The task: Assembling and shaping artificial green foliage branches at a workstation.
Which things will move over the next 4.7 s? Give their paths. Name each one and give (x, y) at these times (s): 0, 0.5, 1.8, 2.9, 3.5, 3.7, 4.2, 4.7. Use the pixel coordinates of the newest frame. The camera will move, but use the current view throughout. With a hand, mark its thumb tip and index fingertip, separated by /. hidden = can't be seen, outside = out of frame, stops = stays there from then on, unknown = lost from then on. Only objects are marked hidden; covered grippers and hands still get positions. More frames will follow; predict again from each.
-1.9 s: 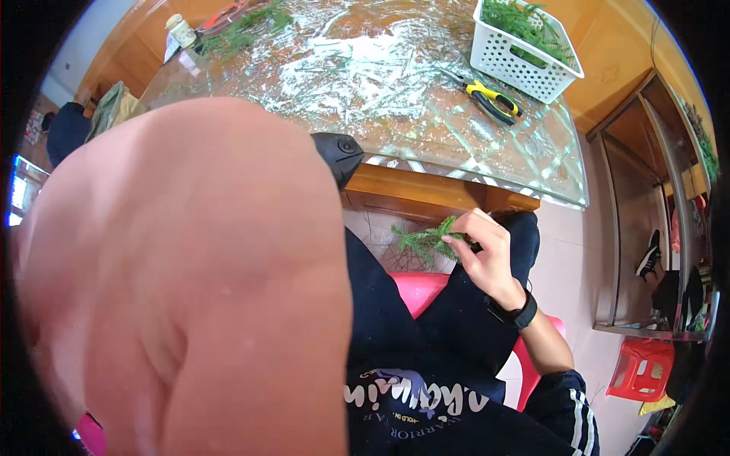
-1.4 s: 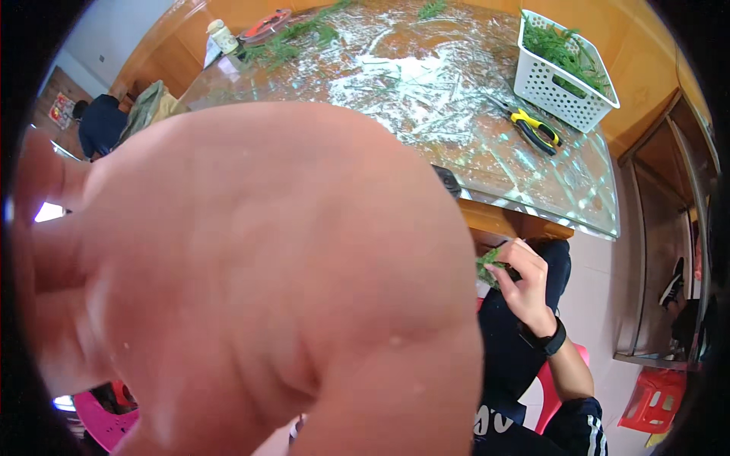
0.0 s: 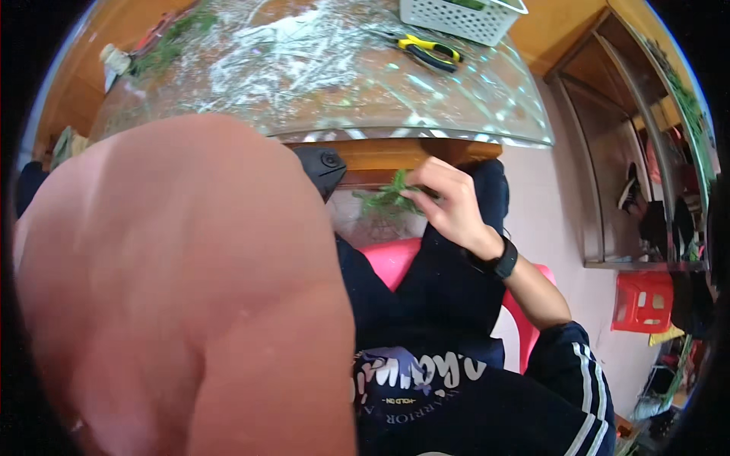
green artificial pine branch: (388, 196) (400, 189) (383, 208) (425, 186) (406, 189) (412, 192) (409, 195) (401, 200)
left hand: (143, 133)/(119, 172) (216, 81)/(180, 93) (267, 43)/(224, 29) (400, 188)/(396, 189) (383, 191)/(387, 196) (385, 196)/(389, 207) (382, 196)/(381, 211) (386, 209)/(384, 222)
right hand: (413, 196)/(412, 185) (417, 184)/(421, 174) (416, 204)/(407, 198) (427, 189)/(437, 183) (424, 176)/(431, 165) (425, 179)/(431, 164) (427, 175)/(433, 158) (411, 196)/(408, 190)

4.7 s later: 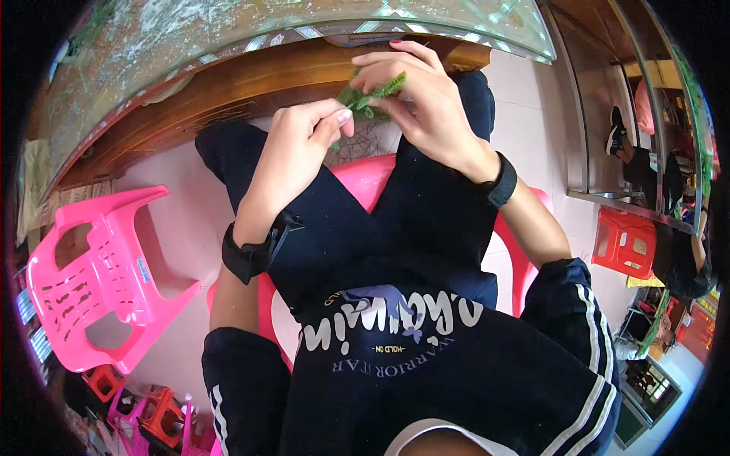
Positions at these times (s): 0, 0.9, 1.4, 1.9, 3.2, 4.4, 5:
green artificial pine branch: (360, 103) (364, 126) (356, 143) (357, 146) (354, 150) (362, 150) (363, 139)
left hand: (343, 116)/(342, 133) (325, 110)/(325, 128) (327, 123)/(324, 125) (341, 137)/(337, 133) (349, 122)/(344, 126) (347, 123)/(343, 121) (340, 119)/(343, 113)
right hand: (374, 97)/(369, 87) (372, 96)/(378, 84) (369, 119)/(372, 97) (368, 124)/(368, 102) (365, 113)/(361, 93) (368, 106)/(370, 101) (370, 88)/(392, 42)

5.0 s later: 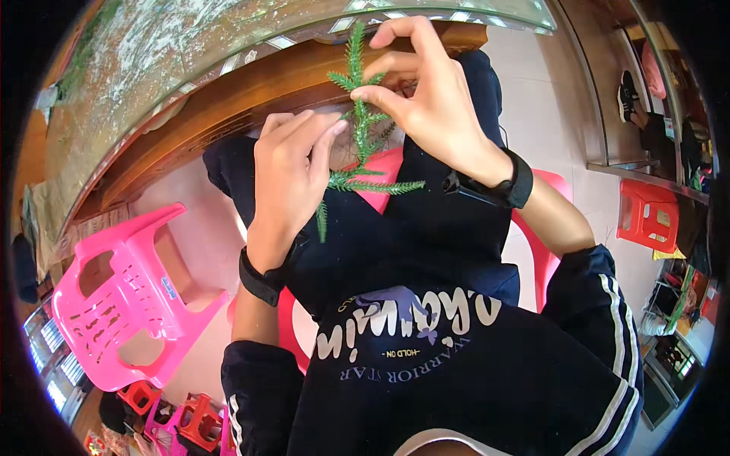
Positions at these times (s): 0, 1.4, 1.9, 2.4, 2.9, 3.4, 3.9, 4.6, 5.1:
green artificial pine branch: (360, 148) (357, 165) (367, 187) (355, 153) (360, 159) (360, 181) (367, 173) (366, 178) (381, 178)
left hand: (335, 129)/(337, 122) (332, 137)/(335, 129) (334, 152)/(336, 135) (326, 141)/(329, 124) (333, 146)/(344, 122) (338, 158)/(341, 145) (342, 152)/(345, 132) (337, 164)/(347, 131) (345, 171)/(358, 143)
right hand: (361, 92)/(375, 39) (366, 140)/(359, 123) (358, 156)/(361, 169) (353, 131)/(351, 138) (360, 136)/(350, 135) (369, 167)/(374, 156) (369, 141)/(366, 142) (366, 150)/(360, 150) (381, 159)/(372, 159)

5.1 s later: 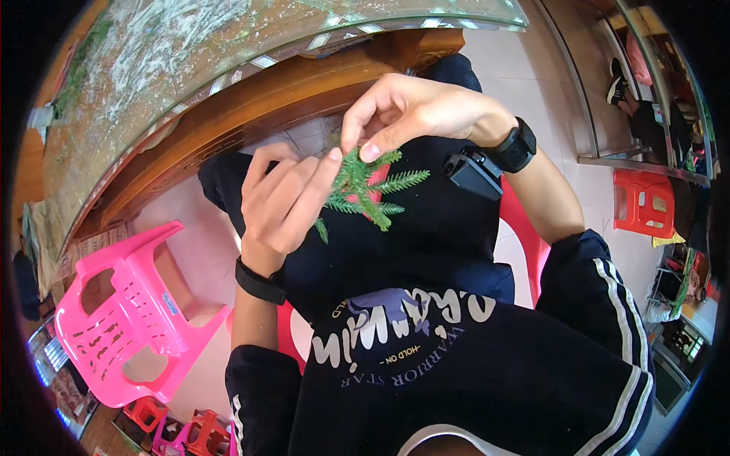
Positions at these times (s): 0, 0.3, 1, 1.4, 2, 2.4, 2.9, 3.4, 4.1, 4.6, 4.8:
green artificial pine branch: (363, 185) (358, 184) (346, 184) (336, 182) (323, 183) (322, 147) (324, 148) (327, 143) (345, 148) (335, 128) (340, 134)
left hand: (330, 180)/(338, 152) (328, 169)/(326, 150) (310, 156)/(308, 139) (294, 156)/(289, 141) (296, 161)/(289, 145) (287, 147)/(288, 129) (301, 143)/(291, 141) (299, 132)/(286, 126) (301, 145)/(300, 134) (283, 131)/(279, 123) (280, 125)/(281, 125)
right hand: (361, 167)/(353, 167) (355, 164)/(352, 162) (341, 143)/(340, 151) (336, 139)/(325, 145) (335, 160)/(322, 142) (344, 134)/(328, 102) (339, 139)/(331, 119) (334, 107)/(334, 122) (359, 119)/(358, 126) (353, 81)/(353, 76) (358, 70)/(358, 67)

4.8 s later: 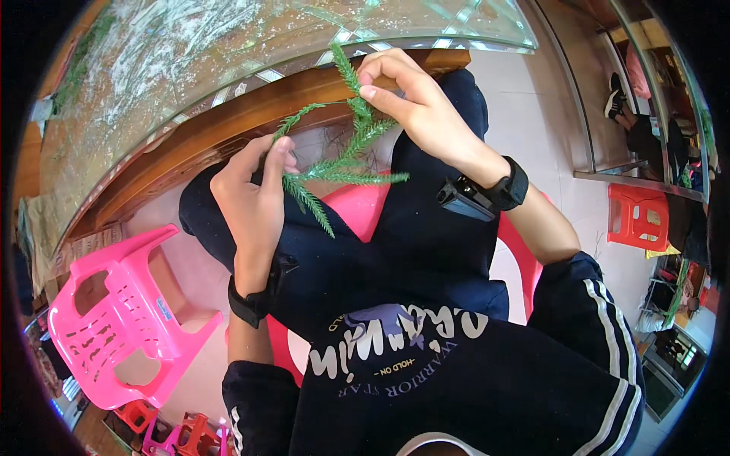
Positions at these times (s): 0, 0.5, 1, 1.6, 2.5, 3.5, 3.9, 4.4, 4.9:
green artificial pine branch: (344, 155) (326, 142) (304, 160) (312, 153) (315, 139) (355, 180) (363, 175) (352, 177) (351, 175)
left hand: (283, 143)/(284, 143) (246, 144)/(256, 145) (203, 142)/(219, 136) (228, 137)/(248, 134) (206, 140)/(222, 135) (221, 153)/(268, 167) (309, 149)/(328, 179) (334, 171)/(335, 182) (335, 172)/(335, 179)
right hand: (365, 89)/(365, 85) (373, 81)/(369, 87) (364, 116)/(343, 101) (380, 128)/(359, 100) (376, 94)/(379, 77) (396, 78)/(367, 86) (359, 128)/(355, 123) (351, 139)/(349, 129) (347, 146)/(345, 127)

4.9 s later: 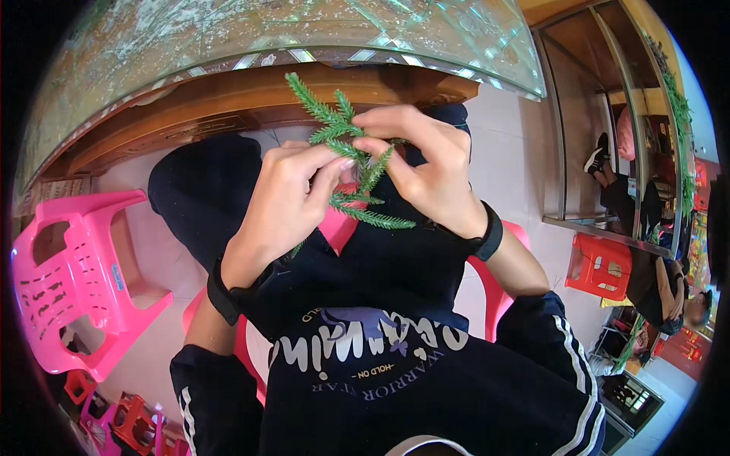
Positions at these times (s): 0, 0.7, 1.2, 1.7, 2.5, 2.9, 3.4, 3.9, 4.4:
green artificial pine branch: (360, 171) (349, 177) (355, 196) (366, 203) (352, 172) (355, 186) (348, 195) (349, 206) (342, 200)
left hand: (343, 166)/(340, 173) (329, 163)/(327, 163) (330, 178)/(334, 176) (328, 174)/(337, 170) (325, 160)/(337, 142) (332, 167)/(351, 149) (326, 170)/(341, 146) (322, 180)/(337, 159) (321, 169)/(317, 165)
right hand: (365, 142)/(370, 124) (358, 169)/(341, 136) (367, 183)/(366, 169) (351, 170)/(342, 181) (370, 145)/(369, 140) (367, 165)/(376, 160) (355, 170)/(355, 168) (360, 180)/(347, 174) (355, 180)/(344, 169)

